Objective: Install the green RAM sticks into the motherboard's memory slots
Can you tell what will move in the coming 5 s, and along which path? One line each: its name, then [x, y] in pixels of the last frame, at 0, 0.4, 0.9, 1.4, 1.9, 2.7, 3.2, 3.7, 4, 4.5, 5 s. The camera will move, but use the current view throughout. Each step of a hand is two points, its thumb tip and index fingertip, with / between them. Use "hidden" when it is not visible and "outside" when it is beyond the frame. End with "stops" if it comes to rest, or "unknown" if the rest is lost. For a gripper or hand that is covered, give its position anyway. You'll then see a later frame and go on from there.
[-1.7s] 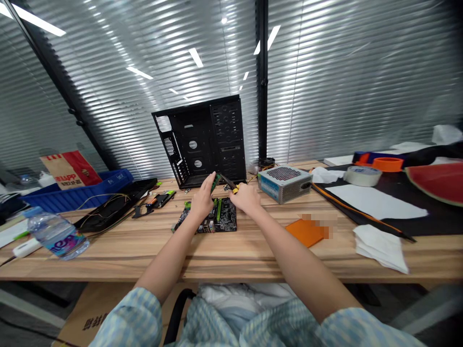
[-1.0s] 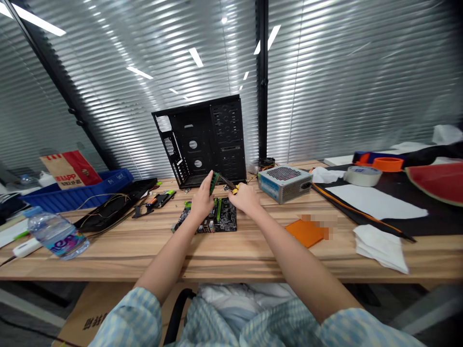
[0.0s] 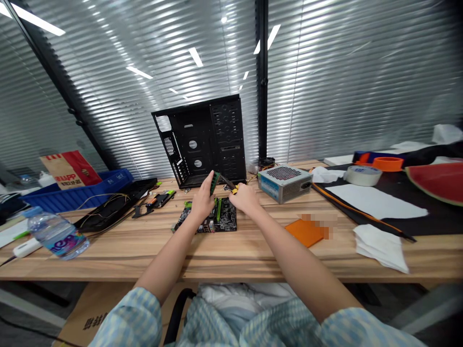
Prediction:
green RAM stick: [214, 182] [214, 183] [214, 184] [215, 186] [214, 189] [214, 192] [213, 192] [213, 192] [212, 192] [210, 188] [208, 187]
yellow and black screwdriver: [234, 189] [234, 190] [234, 191] [234, 192] [233, 194] [232, 195] [232, 196] [232, 198] [233, 199] [233, 201] [232, 204]
left hand: [212, 196]/[212, 171] [213, 196]/[212, 171] [214, 197]/[212, 172] [218, 199]/[212, 173] [220, 202]/[214, 176] [211, 186]/[213, 182] [211, 185]/[213, 182] [212, 186]/[212, 183] [211, 186]/[212, 183] [216, 188]/[210, 183] [214, 188]/[208, 182]
right hand: [232, 195]/[236, 191] [233, 196]/[236, 193] [232, 196]/[236, 194] [234, 197]/[237, 194] [233, 199]/[237, 195] [233, 201]/[236, 196] [233, 202]/[236, 197] [234, 204]/[236, 199] [234, 205]/[236, 200] [234, 206]/[236, 201] [234, 210]/[236, 203]

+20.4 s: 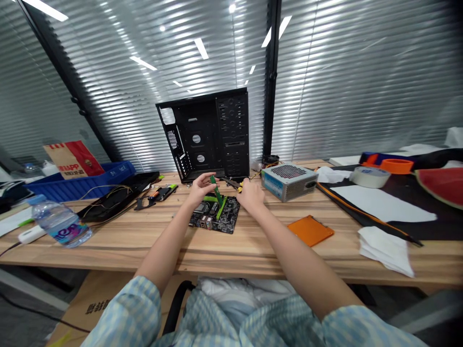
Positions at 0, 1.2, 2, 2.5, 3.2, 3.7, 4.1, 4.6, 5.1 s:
yellow and black screwdriver: [239, 187] [241, 184] [247, 178] [238, 155] [230, 147] [226, 143] [223, 147] stops
left hand: [217, 185]/[215, 175] [224, 187]/[221, 179] stops
right hand: [240, 192]/[244, 185] [245, 183]/[243, 177] [240, 176]/[242, 176] [225, 152]/[231, 153] [217, 148]/[225, 144] [213, 142]/[221, 141] [212, 144]/[220, 146] [213, 147]/[220, 148] [216, 147]/[221, 148]

